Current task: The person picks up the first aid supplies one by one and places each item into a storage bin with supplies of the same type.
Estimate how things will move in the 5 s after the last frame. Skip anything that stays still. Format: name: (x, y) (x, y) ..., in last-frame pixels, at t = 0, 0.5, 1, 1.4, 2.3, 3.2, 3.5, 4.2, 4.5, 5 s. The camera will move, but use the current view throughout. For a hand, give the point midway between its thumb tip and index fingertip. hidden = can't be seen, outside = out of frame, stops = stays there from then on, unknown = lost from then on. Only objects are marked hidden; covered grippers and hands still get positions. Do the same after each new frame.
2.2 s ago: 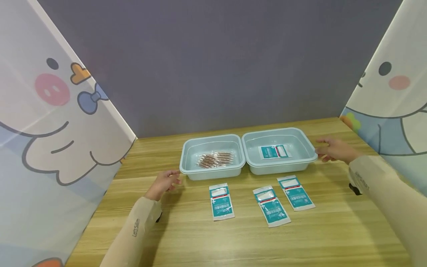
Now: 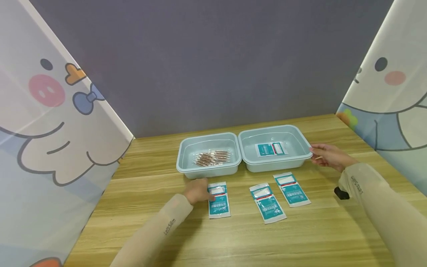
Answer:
teal and white medical packet: (219, 200) (221, 205) (220, 203) (220, 196) (220, 177) (229, 149) (234, 140) (244, 133) (247, 134) (249, 135)
left hand: (210, 200) (218, 200) (218, 207) (218, 199) (218, 178) (227, 146) (232, 138) (242, 132) (244, 133) (246, 133)

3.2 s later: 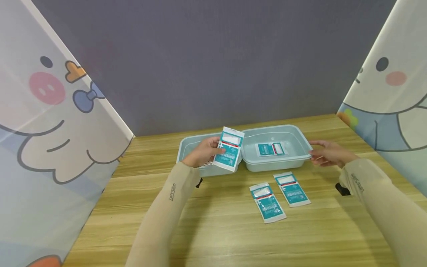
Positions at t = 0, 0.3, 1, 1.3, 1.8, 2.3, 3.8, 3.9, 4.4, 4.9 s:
teal and white medical packet: (229, 148) (234, 139) (244, 132) (247, 133) (249, 134) (253, 134) (257, 154) stops
left hand: (227, 145) (232, 137) (242, 131) (245, 132) (246, 133) (249, 131) (268, 179) (267, 185) (258, 188) (256, 189)

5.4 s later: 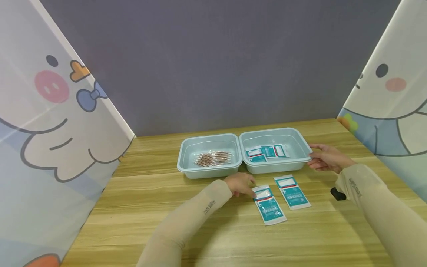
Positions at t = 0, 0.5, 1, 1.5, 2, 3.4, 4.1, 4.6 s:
teal and white medical packet: (269, 205) (269, 205) (261, 203) (246, 207) (244, 207) (246, 193) (245, 181) (246, 173)
left hand: (257, 193) (264, 199) (253, 195) (250, 203) (246, 209) (245, 194) (245, 180) (246, 171)

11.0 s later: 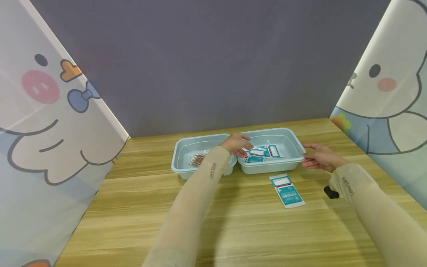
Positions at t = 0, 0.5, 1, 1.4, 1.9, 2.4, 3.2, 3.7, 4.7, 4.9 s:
teal and white medical packet: (287, 191) (287, 191) (287, 191) (287, 191) (287, 191) (287, 191) (287, 191) (286, 197) (283, 203) (283, 203)
left hand: (253, 144) (263, 147) (276, 159) (281, 176) (279, 185) (279, 183) (279, 185) (271, 191) (274, 194) (276, 194)

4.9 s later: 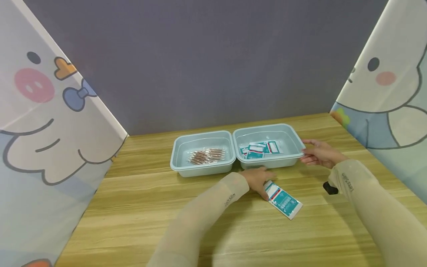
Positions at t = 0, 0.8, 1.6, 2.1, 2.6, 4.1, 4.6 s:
teal and white medical packet: (283, 200) (283, 199) (277, 190) (279, 180) (277, 163) (257, 134) (261, 135)
left hand: (276, 190) (275, 197) (273, 190) (276, 178) (272, 161) (253, 140) (254, 137)

